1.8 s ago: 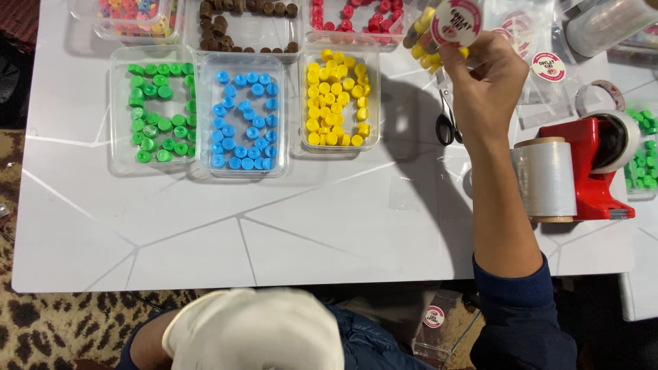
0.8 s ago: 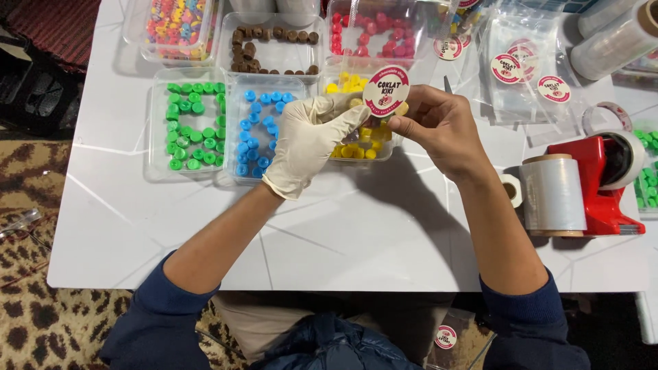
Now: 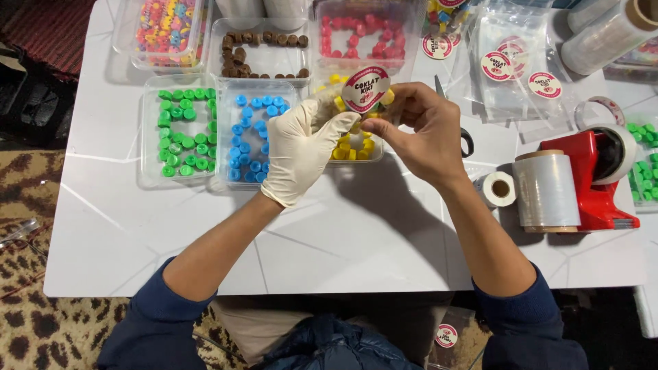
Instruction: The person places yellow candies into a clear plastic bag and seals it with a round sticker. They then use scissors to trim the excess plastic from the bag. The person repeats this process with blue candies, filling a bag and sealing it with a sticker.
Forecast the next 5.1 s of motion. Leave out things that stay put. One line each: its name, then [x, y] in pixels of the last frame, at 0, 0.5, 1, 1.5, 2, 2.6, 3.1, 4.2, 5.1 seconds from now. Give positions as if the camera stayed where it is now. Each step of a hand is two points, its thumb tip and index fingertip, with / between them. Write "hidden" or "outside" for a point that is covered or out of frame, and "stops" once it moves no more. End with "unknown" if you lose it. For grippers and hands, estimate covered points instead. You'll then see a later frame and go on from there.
clear candy bag with round sticker: [365, 90] [367, 89] [364, 89] [359, 97] [354, 89] [357, 95] [358, 96] [364, 96] [351, 97]
left hand: [366, 114]/[353, 88] [375, 132]/[362, 102] [365, 114]/[358, 97] [373, 116]/[365, 107] [361, 106]/[358, 101] [374, 132]/[356, 96] [374, 126]/[359, 98] [371, 130]/[356, 102] [366, 116]/[358, 101]
right hand: [364, 126]/[382, 95] [367, 124]/[381, 106] [361, 125]/[366, 122] [377, 115]/[383, 115] [372, 120]/[377, 113] [362, 125]/[367, 102] [360, 123]/[365, 107] [369, 117]/[377, 93] [357, 135]/[363, 104]

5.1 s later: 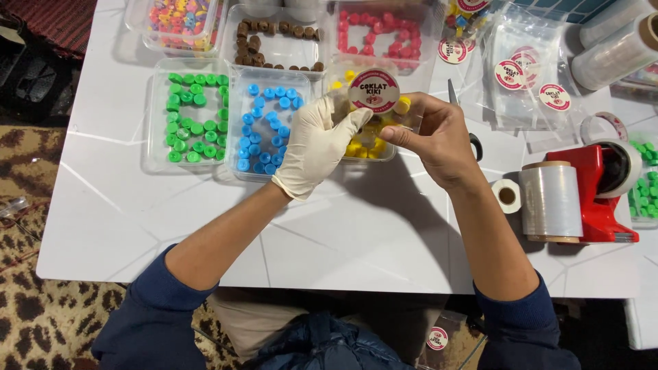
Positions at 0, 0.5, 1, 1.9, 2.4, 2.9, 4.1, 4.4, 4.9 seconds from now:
clear candy bag with round sticker: [373, 92] [385, 91] [381, 89] [386, 98] [384, 97] [385, 100] [387, 113] [392, 105] [393, 98]
left hand: [389, 113]/[382, 97] [393, 119]/[382, 96] [389, 116]/[381, 98] [395, 119]/[388, 103] [390, 111]/[386, 95] [394, 114]/[391, 101] [380, 125]/[372, 95] [388, 118]/[375, 85] [385, 117]/[373, 80]
right hand: [375, 132]/[383, 101] [376, 130]/[388, 100] [377, 128]/[389, 93] [389, 115]/[395, 94] [388, 113]/[393, 90] [381, 127]/[392, 97] [378, 132]/[393, 104] [384, 124]/[397, 96] [395, 117]/[410, 93]

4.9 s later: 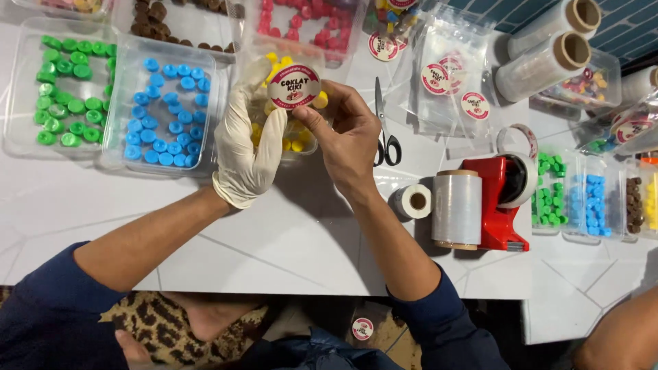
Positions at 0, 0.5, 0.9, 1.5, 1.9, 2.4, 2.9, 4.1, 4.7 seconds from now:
clear candy bag with round sticker: [293, 88] [292, 85] [299, 82] [309, 84] [331, 71] [310, 70] [303, 76] [306, 66] [311, 76]
left hand: [281, 109]/[268, 65] [276, 100]/[258, 70] [300, 109]/[267, 70] [290, 100]/[287, 71] [313, 105]/[292, 63] [284, 69]/[285, 46] [261, 59]/[268, 49] [290, 103]/[270, 46] [281, 75]/[272, 52]
right hand: [298, 111]/[317, 86] [313, 95]/[317, 77] [307, 102]/[317, 81] [305, 111]/[322, 81] [309, 106]/[327, 78] [396, 59]/[416, 49] [362, 81]/[366, 90] [313, 130]/[323, 131] [375, 71]/[385, 60]

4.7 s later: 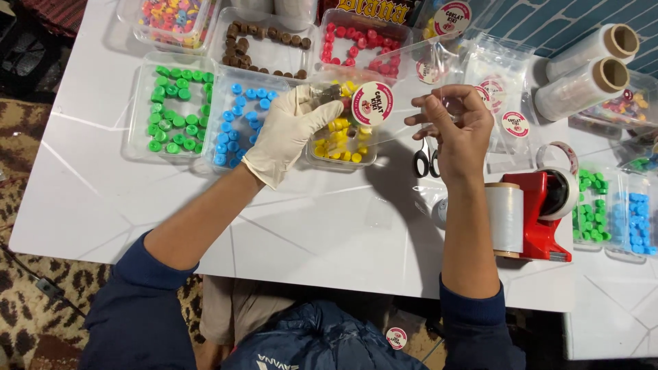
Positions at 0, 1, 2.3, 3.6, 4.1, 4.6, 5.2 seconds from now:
clear candy bag with round sticker: [374, 103] [372, 105] [355, 106] [357, 122] [369, 123] [365, 117] [370, 125]
left hand: [353, 103]/[344, 84] [365, 125]/[357, 105] [367, 125]/[361, 108] [365, 133]/[358, 112] [372, 151]/[366, 124] [370, 145]/[363, 127] [373, 148]/[366, 121]
right hand: [429, 98]/[436, 88] [376, 125]/[377, 118] [378, 119]/[384, 117] [358, 139]/[370, 118] [365, 141]/[378, 119] [368, 133]/[374, 118] [367, 132]/[372, 118]

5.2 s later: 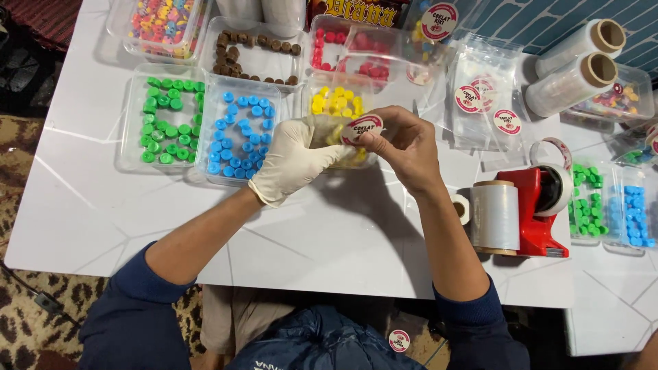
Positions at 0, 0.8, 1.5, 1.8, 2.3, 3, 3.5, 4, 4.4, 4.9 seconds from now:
clear candy bag with round sticker: [363, 128] [360, 123] [367, 121] [397, 100] [393, 101] [383, 104] [426, 96] [407, 104] stops
left hand: [366, 151]/[358, 124] [362, 140]/[358, 123] [361, 131]/[359, 106] [354, 166]/[344, 100] [322, 169]/[326, 137] [348, 147]/[331, 86] [354, 154]/[339, 86] [358, 162]/[358, 113] stops
right hand: [359, 135]/[364, 121] [364, 131]/[368, 124] [363, 134]/[377, 113] [395, 109]/[414, 95] [388, 105]/[400, 96] [380, 107]/[397, 102] [417, 102]/[438, 103] [403, 113]/[422, 109] stops

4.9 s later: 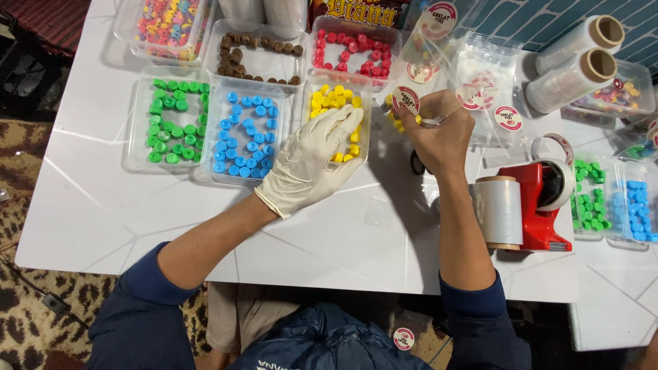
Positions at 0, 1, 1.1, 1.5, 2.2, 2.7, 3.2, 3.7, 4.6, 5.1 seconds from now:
clear candy bag with round sticker: [407, 100] [360, 115] [361, 119] [359, 119] [368, 105] [371, 114] [367, 111] [367, 115] [360, 117] [358, 123]
left hand: [363, 157]/[363, 113] [363, 132]/[354, 112] [366, 133]/[357, 114] [366, 136]/[353, 113] [360, 131]/[354, 111] [363, 128]/[358, 111] [356, 125]/[352, 118] [370, 140]/[362, 115] [362, 132]/[352, 117] [366, 133]/[358, 121]
right hand: [405, 109]/[421, 104] [357, 140]/[368, 110] [357, 141]/[368, 114] [354, 144]/[363, 124] [362, 131]/[368, 117] [355, 134]/[363, 129] [352, 135]/[357, 126] [365, 132]/[375, 133] [359, 133]/[368, 118] [358, 136]/[366, 126]

